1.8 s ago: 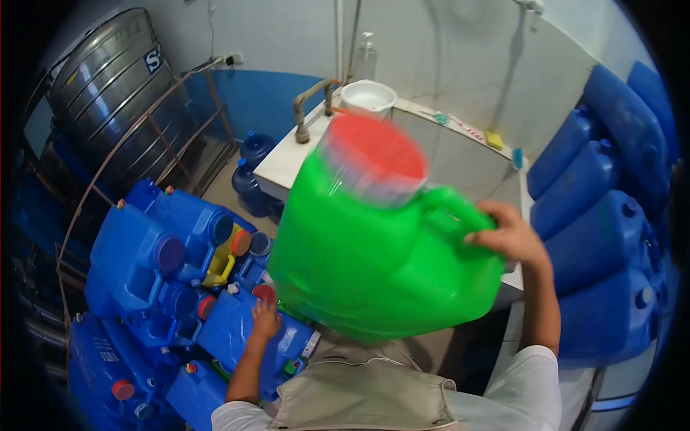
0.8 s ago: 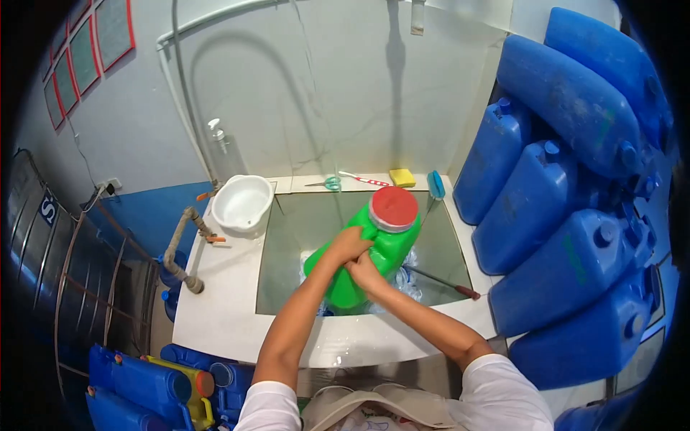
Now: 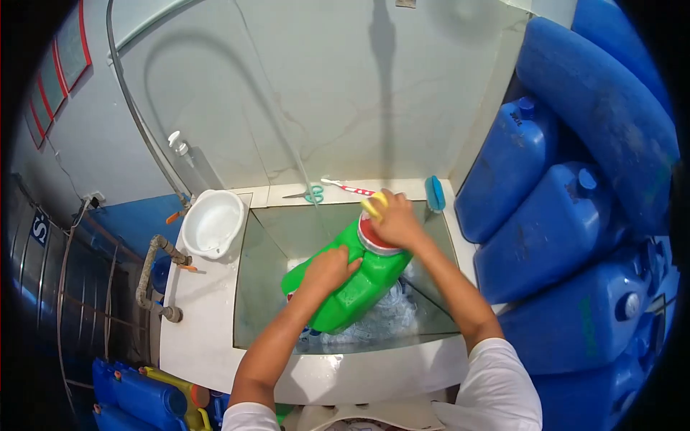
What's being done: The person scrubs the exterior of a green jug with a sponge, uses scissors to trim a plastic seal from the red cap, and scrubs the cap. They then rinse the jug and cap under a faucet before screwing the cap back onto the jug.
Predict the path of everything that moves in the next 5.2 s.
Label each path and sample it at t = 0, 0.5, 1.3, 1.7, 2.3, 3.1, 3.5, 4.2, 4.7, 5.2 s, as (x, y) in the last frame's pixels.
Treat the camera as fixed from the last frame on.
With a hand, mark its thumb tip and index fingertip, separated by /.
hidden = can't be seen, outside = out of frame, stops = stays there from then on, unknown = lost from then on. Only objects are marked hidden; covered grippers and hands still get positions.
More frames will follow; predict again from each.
green plastic jug: (350, 282) (342, 290) (311, 284) (307, 287) (312, 284) (336, 283) (370, 268) (361, 291) (338, 288) (310, 285)
large red cap: (377, 232) (394, 257) (271, 236) (260, 244) (261, 243) (375, 272) (348, 311) (307, 307) (260, 299) (260, 321)
small red cap: hidden (289, 299) (268, 325) (260, 335) (259, 332) (271, 301) (373, 202) (388, 220) (358, 266) (260, 233)
yellow sponge: (374, 205) (373, 225) (317, 259) (295, 272) (363, 282) (357, 238) (407, 226) (369, 234) (334, 244) (294, 263)
large printed plastic seal: (376, 249) (381, 272) (287, 244) (272, 250) (272, 248) (363, 299) (350, 305) (328, 313) (281, 319) (271, 321)
small printed plastic seal: hidden (284, 304) (268, 325) (262, 334) (261, 331) (274, 301) (373, 206) (387, 224) (352, 269) (262, 235)
left hand: (359, 259)/(340, 255) (362, 277)/(342, 271) (271, 268)/(262, 279) (263, 270)/(255, 283) (264, 268)/(254, 278) (334, 285)/(325, 282) (368, 249)/(354, 229) (356, 261)/(346, 243) (319, 295)/(316, 276) (262, 263)/(263, 263)
right hand: (377, 214)/(376, 196) (371, 225)/(379, 222) (280, 305)/(278, 299) (299, 267)/(295, 258) (353, 284)/(361, 275) (370, 230)/(361, 230) (407, 229)/(404, 222) (368, 241)/(373, 229) (343, 242)/(336, 247) (295, 269)/(298, 251)

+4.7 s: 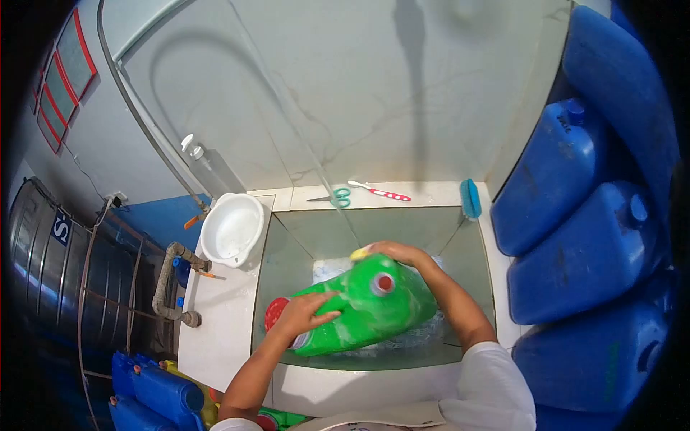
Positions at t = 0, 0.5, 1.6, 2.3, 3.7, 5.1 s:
green plastic jug: (361, 307) (334, 299) (334, 296) (337, 291) (354, 284) (379, 278)
large red cap: (277, 316) (279, 331) (281, 332) (285, 328) (314, 231) (430, 232)
small red cap: (384, 283) (282, 240) (279, 241) (280, 237) (289, 340) (298, 262)
yellow sponge: (360, 253) (317, 272) (296, 276) (238, 229) stops
large printed plastic seal: (299, 337) (290, 328) (282, 330) (281, 331) (311, 259) (391, 264)
small printed plastic seal: (377, 287) (284, 242) (281, 243) (282, 239) (293, 337) (303, 263)
left hand: (340, 314)/(338, 293) (283, 272)/(285, 270) (279, 272)/(279, 275) (282, 272)/(278, 264) (312, 270)/(306, 287) (358, 258)/(365, 243)
right hand: (369, 255)/(362, 258) (318, 280)/(321, 261) (291, 281)/(290, 278) (308, 204)/(303, 206) (321, 184)/(316, 192) (325, 201)/(336, 209)

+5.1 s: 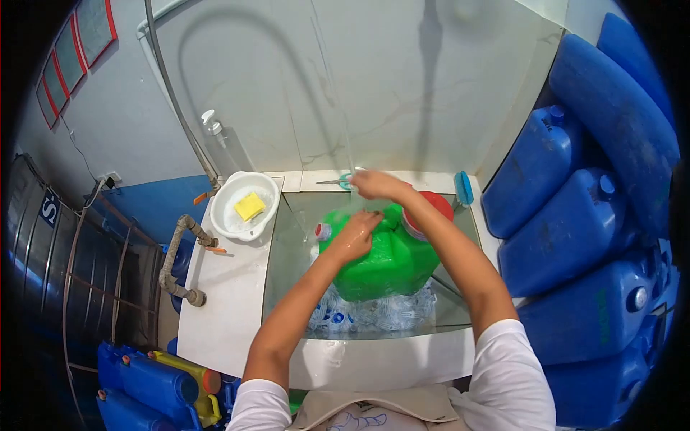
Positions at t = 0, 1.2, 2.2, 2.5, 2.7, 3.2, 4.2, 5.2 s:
green plastic jug: (383, 256) (415, 294) (408, 297) stops
large red cap: (433, 210) (481, 302) (486, 296) stops
small red cap: (320, 231) (391, 315) (355, 209) (366, 229) (355, 235) (360, 230) (351, 282) (256, 286)
teal-handled scissors: (340, 181) (340, 181) (340, 181) (340, 181) (343, 182) (394, 247) (359, 280) (458, 239)
large printed plastic seal: (411, 227) (472, 300) hidden hidden hidden (467, 310) stops
small printed plastic seal: (326, 232) (388, 312) (357, 211) (353, 225) (351, 236) (354, 227) (351, 271) hidden
left hand: (376, 227)/(383, 214) (387, 336)/(388, 311) (360, 202)/(358, 200) (369, 225)/(368, 225) (357, 234)/(355, 232) (361, 232)/(357, 224) (357, 282)/(357, 272) (250, 271)/(251, 272)
right hand: (349, 176)/(354, 185) (419, 315)/(436, 309) (342, 177)/(339, 181) (353, 175)/(352, 174) (357, 181)/(357, 178) (389, 249)/(395, 267) (367, 284)/(370, 268) (462, 244)/(467, 236)

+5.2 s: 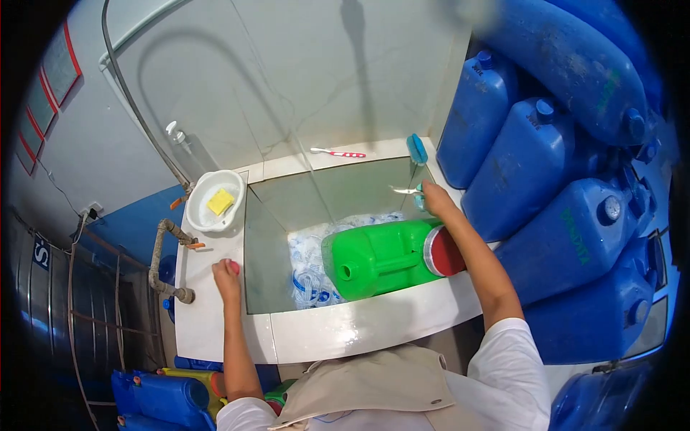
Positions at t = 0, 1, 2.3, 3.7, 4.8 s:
green plastic jug: (386, 259) (357, 262) (321, 275) stops
large red cap: (447, 251) (425, 255) (334, 275) (334, 278) (295, 246)
teal-handled scissors: (414, 193) (421, 185) (341, 259) (284, 260) (343, 234)
large printed plastic seal: (429, 252) hidden hidden hidden (271, 229)
left hand: (227, 257)/(228, 258) (429, 282)/(430, 242) (318, 269)/(307, 255) (328, 295)/(330, 305) (280, 238)/(275, 238)
right hand: (420, 197)/(423, 190) (422, 196)/(425, 193) (328, 259)/(339, 243) (276, 263)/(283, 266) (332, 228)/(332, 246)

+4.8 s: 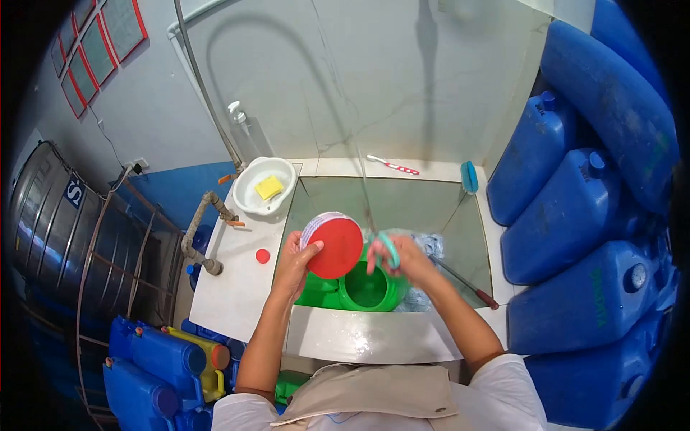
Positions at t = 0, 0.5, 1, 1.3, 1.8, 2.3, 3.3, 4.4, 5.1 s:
green plastic jug: (350, 287) (350, 287) (350, 287) (350, 287) (350, 287) (350, 287) (350, 287) (350, 287) (369, 194)
large red cap: (334, 247) (353, 232) (355, 231) (363, 218) (290, 183) (303, 221) (333, 216) (248, 257) (248, 257)
yellow sponge: (268, 187) (268, 187) (268, 187) (268, 187) (268, 187) (268, 187) (322, 187) (349, 262) (377, 199)
teal-handled scissors: (385, 247) (375, 249) (366, 216) (391, 185) (415, 202) (365, 168) stops
large printed plastic seal: (314, 225) (333, 213) (345, 221) (352, 227) (400, 230) hidden hidden hidden hidden
left hand: (323, 237)/(318, 235) (348, 220)/(340, 209) (358, 221)/(351, 207) (359, 227)/(356, 212) (289, 194)/(277, 185) (292, 208)/(295, 204) (308, 195)/(324, 187) (276, 245)/(261, 232) (354, 221)/(348, 219)
right hand: (375, 239)/(371, 256) (384, 241)/(372, 268) (381, 219)/(380, 205) (391, 189)/(396, 179) (415, 204)/(424, 196) (375, 177)/(379, 180) (327, 197)/(321, 182) (351, 260)/(347, 260) (377, 201)/(376, 192)

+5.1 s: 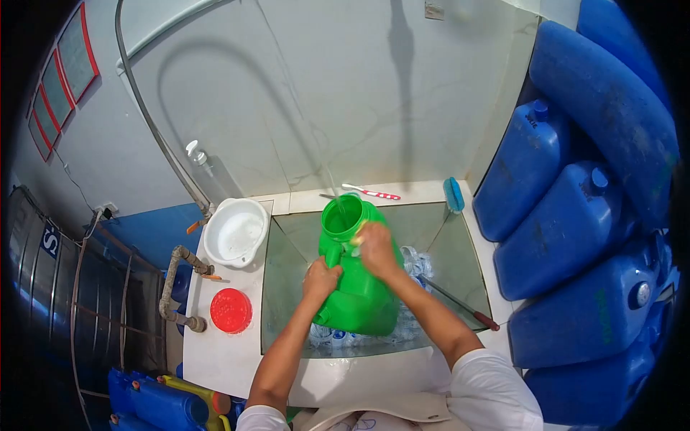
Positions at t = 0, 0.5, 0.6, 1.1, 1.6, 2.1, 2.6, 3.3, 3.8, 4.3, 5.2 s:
green plastic jug: (359, 275) (338, 283) (333, 289) (333, 292) (339, 289) (388, 289) (373, 291) (345, 293) (349, 294) (366, 277) (387, 312)
yellow sponge: (359, 237) (339, 301) (335, 314) (320, 288) (336, 260) (400, 248) (391, 230) (398, 269) (386, 276) (383, 219) hidden
left hand: (338, 266)/(331, 263) (301, 274)/(299, 286) (292, 282)/(292, 294) (290, 286)/(289, 293) (297, 285)/(298, 300) (394, 279)/(385, 271) (369, 269)/(360, 250) (309, 267)/(304, 260) (307, 260)/(299, 252) (349, 265)/(328, 253) (388, 340)/(392, 324)
right hand: (360, 241)/(357, 231) (343, 311)/(338, 303) (337, 309)/(332, 302) (325, 292)/(323, 279) (332, 273)/(339, 250) (406, 248)/(397, 251) (399, 226)/(401, 220) (387, 267)/(391, 267) (375, 271)/(384, 269) (387, 228)/(381, 222) (428, 325)/(430, 320)

